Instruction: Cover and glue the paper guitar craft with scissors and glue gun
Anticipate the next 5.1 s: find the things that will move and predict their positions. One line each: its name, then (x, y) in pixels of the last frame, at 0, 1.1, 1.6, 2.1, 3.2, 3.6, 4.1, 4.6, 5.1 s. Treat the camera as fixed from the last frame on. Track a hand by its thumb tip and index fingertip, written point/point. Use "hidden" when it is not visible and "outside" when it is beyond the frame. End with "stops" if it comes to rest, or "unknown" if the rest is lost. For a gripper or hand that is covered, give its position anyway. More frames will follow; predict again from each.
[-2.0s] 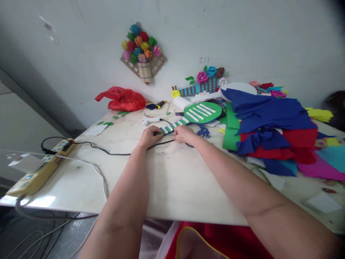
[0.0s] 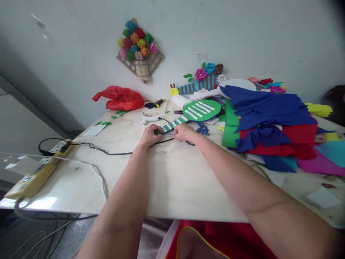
left hand: (161, 135)/(162, 132) (159, 134)/(162, 132) (160, 133)/(162, 132) (160, 133)/(162, 132) (160, 133)/(162, 133) (159, 133)/(161, 130) (158, 134)/(157, 128) (154, 129)/(153, 126) (159, 131)/(155, 126)
right hand: (174, 137)/(175, 137) (172, 137)/(173, 136) (172, 137)/(173, 136) (171, 137)/(173, 136) (172, 137)/(173, 136) (173, 137)/(173, 136) (167, 135)/(164, 130) (161, 140)/(161, 136) (169, 131)/(170, 131)

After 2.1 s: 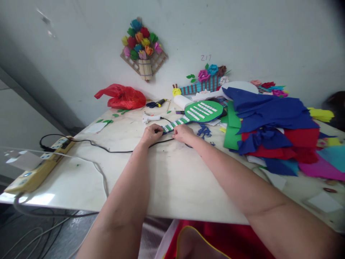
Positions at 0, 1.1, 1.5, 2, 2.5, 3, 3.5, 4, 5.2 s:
black-handled scissors: (189, 146) (188, 147) (190, 146) (189, 145) (188, 145) (187, 145) (184, 139) (183, 136) (178, 140)
left hand: (161, 133)/(163, 132) (161, 133)/(164, 132) (161, 132)/(163, 129) (159, 133)/(159, 127) (155, 128)/(155, 125) (161, 131)/(157, 125) (161, 132)/(158, 124) (166, 128)/(161, 119) (162, 125)/(160, 117)
right hand: (173, 137)/(174, 136) (174, 137)/(174, 135) (175, 137)/(175, 136) (169, 135)/(165, 129) (163, 140)/(162, 136) (171, 131)/(172, 131) (173, 128)/(175, 127) (177, 122)/(183, 120) (166, 123)/(168, 126)

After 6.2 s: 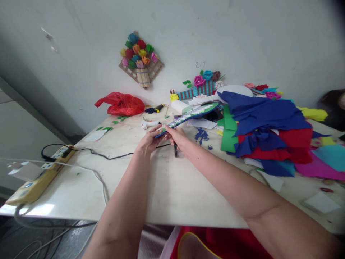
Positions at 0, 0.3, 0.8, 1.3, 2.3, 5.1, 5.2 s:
green and blue paper guitar: (191, 115) (193, 115) (185, 101) (156, 108) (130, 118) (137, 131) (137, 131)
black-handled scissors: (175, 145) (173, 146) (176, 144) (183, 145) (185, 142) hidden hidden
left hand: (162, 131)/(162, 125) (161, 130)/(157, 121) (149, 123)/(159, 128) (157, 129)/(162, 130) (150, 127)/(149, 125) (165, 128)/(168, 137) (164, 127)/(169, 133)
right hand: (164, 126)/(166, 132) (165, 128)/(166, 130) (163, 131)/(166, 132) (165, 143)/(170, 142) (166, 128)/(173, 133) unknown

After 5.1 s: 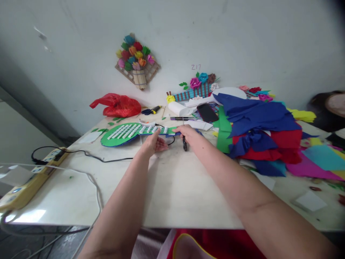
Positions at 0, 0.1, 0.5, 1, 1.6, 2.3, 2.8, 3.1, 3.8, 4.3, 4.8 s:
green and blue paper guitar: (133, 132) (133, 132) (131, 132) (130, 132) (130, 132) (130, 133) (128, 133) (128, 132) (121, 132) (114, 133) (109, 135)
black-handled scissors: hidden hidden (185, 135) (176, 127) (176, 130) (176, 129) (184, 127) (183, 126) (180, 126) (181, 125) (174, 129)
left hand: (161, 130)/(165, 139) (160, 129)/(166, 135) (159, 133)/(160, 131) (158, 134)/(159, 131) (158, 134)/(160, 132) (151, 129)/(159, 130) (149, 128)/(156, 127) (149, 127)/(156, 127) (147, 124)/(150, 122) (143, 122)/(146, 119) (140, 121)/(143, 119)

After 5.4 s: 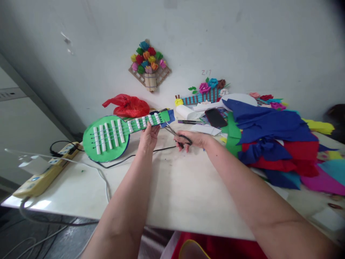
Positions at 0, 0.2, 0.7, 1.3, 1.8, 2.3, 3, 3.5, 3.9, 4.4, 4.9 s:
green and blue paper guitar: (119, 134) (120, 133) (120, 134) (122, 134) (122, 135) (122, 135) (121, 134) (120, 134) (120, 135) (123, 135) (134, 134)
black-handled scissors: (177, 135) (174, 135) (172, 134) (173, 134) (173, 135) (173, 135) (174, 134) (177, 136) (178, 136) (194, 130) hidden
left hand: (149, 121)/(151, 118) (150, 121)/(152, 119) (151, 121)/(152, 118) (151, 121)/(153, 118) (152, 121)/(154, 119) (151, 121)/(155, 120) (151, 121)/(154, 119) (150, 120)/(153, 118) (150, 120)/(153, 118) (154, 125)/(156, 124) (160, 131)/(160, 130)
right hand: (173, 138)/(176, 141) (167, 138)/(171, 140) (165, 137)/(170, 137) (165, 139)/(170, 137) (165, 140)/(170, 136) (164, 140)/(170, 136) (168, 138)/(172, 138) (174, 141)/(178, 142) (175, 142)/(179, 142) (191, 138)/(195, 135) (184, 134)/(179, 128)

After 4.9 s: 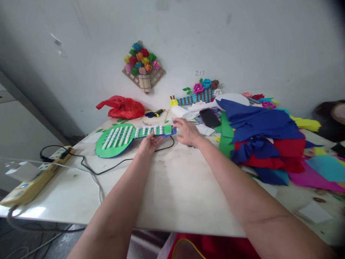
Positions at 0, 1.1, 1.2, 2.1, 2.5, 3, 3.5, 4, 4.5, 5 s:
green and blue paper guitar: (127, 137) (129, 137) (129, 137) (129, 135) (129, 133) (133, 133) stops
left hand: (154, 132)/(154, 132) (156, 133)/(157, 132) (156, 134)/(156, 132) (157, 134)/(157, 132) (157, 132)/(159, 131) (163, 136)/(162, 133) stops
right hand: (178, 136)/(173, 129) (169, 138)/(168, 137) (168, 137)/(169, 137) (170, 137)/(169, 131) (169, 137)/(169, 131) (165, 140)/(167, 133) (173, 132)/(170, 130) (174, 135)/(168, 133) (174, 134)/(169, 133) (172, 136)/(169, 136)

